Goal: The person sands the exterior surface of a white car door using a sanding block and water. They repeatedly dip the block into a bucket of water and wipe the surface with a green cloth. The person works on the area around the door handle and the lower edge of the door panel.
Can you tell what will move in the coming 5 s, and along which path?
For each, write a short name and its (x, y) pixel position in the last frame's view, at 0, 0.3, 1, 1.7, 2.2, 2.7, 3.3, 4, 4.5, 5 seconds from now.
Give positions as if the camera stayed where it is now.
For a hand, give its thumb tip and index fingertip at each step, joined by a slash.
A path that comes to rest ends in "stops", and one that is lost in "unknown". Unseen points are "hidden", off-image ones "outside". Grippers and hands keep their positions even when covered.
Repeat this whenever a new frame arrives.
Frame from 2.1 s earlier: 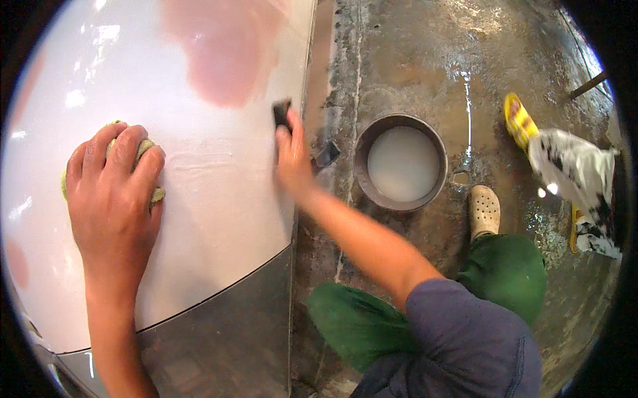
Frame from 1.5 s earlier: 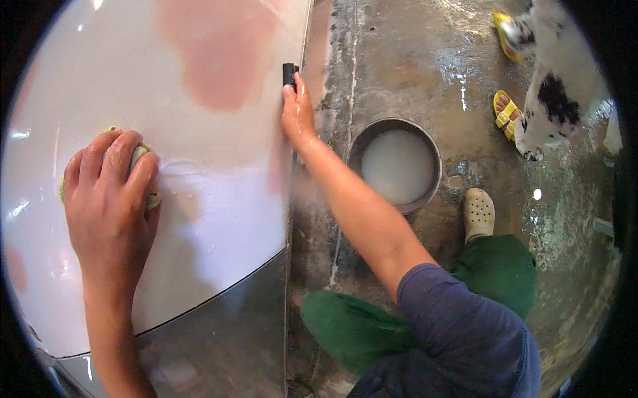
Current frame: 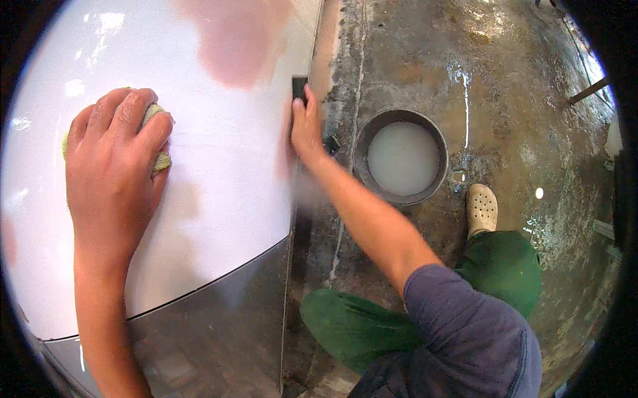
black sanding block wrapped in sandpaper: (300, 96) (289, 176) (298, 112) (288, 177) (292, 168) (284, 135) (293, 84) (275, 188) (272, 179) (274, 135)
left hand: (142, 147)/(153, 125) (142, 152)/(153, 127) (142, 152)/(151, 127) (142, 152)/(151, 126) (145, 154)/(152, 130) (148, 159)/(150, 145) stops
right hand: (296, 107)/(305, 94) (285, 181)/(293, 161) (295, 120)/(304, 109) (286, 182)/(296, 163) (289, 172)/(298, 156) (280, 146)/(292, 125) (290, 94)/(300, 80) (275, 194)/(281, 166) (273, 194)/(278, 168) (273, 149)/(283, 126)

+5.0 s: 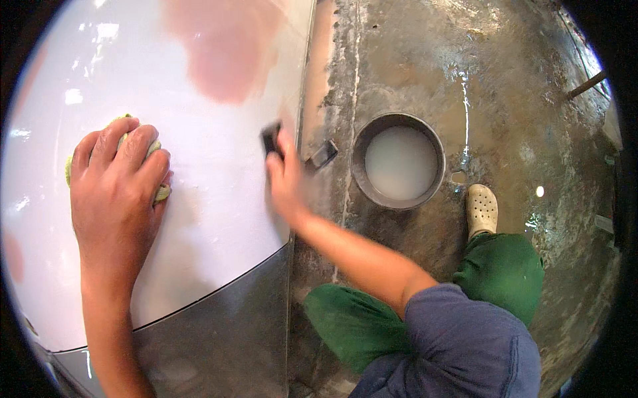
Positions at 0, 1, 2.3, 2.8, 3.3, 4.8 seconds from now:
black sanding block wrapped in sandpaper: (272, 143) (291, 96) (268, 163) (264, 178) (272, 161) (294, 119)
right hand: (271, 158)/(280, 134) (287, 105)/(297, 90) (265, 184)/(275, 156) (265, 188)/(273, 159) (268, 179)/(279, 151) (291, 126)/(299, 109)

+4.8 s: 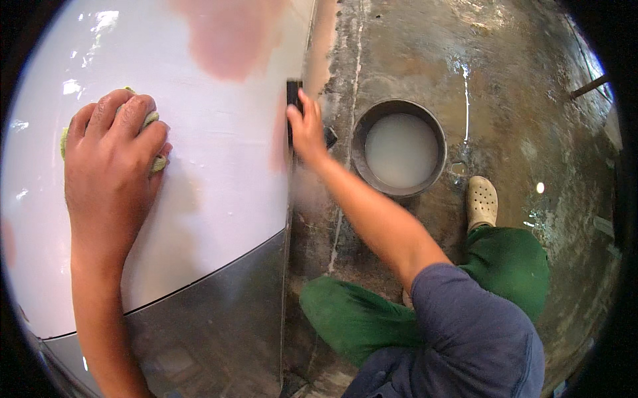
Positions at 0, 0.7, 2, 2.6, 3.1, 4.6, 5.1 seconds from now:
black sanding block wrapped in sandpaper: (294, 103) (284, 186) (298, 90) (179, 144) (127, 157) (198, 135) (198, 134)
green cloth: (118, 135) (119, 137) (118, 135) (137, 171) (113, 192) (154, 164) (156, 164)
left hand: (149, 148)/(150, 133) (150, 150)/(151, 136) (144, 149)/(148, 132) (180, 215)/(142, 137) (164, 221)/(123, 139) (202, 200)/(163, 149) (202, 197)/(163, 148)
right hand: (291, 110)/(299, 94) (281, 191)/(291, 167) (295, 99)/(304, 85) (187, 199)/(208, 123) (186, 175)/(180, 120) (256, 202)/(276, 164) unknown

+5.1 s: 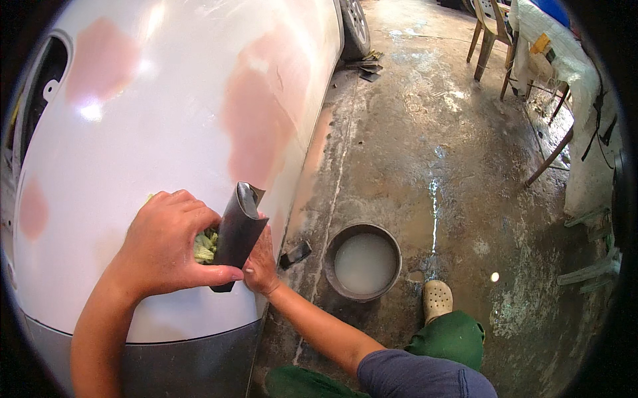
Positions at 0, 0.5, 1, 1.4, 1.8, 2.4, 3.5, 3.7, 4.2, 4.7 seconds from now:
black sanding block wrapped in sandpaper: (237, 235) (234, 238) (235, 234) (224, 233) (220, 232) (218, 233) (209, 235) (210, 234) (247, 246) hidden
green cloth: (202, 244) (198, 248) (201, 242) (194, 244) (192, 245) (191, 248) (187, 254) (185, 252) (210, 252) (203, 250)
left hand: (233, 275)/(208, 235) (228, 277)/(202, 238) (231, 278)/(202, 234) (223, 277)/(201, 236) (223, 277)/(199, 237) (228, 284)/(199, 240) (216, 283)/(204, 236) (216, 281)/(204, 230) (232, 281)/(220, 243) (214, 256)/(215, 248)

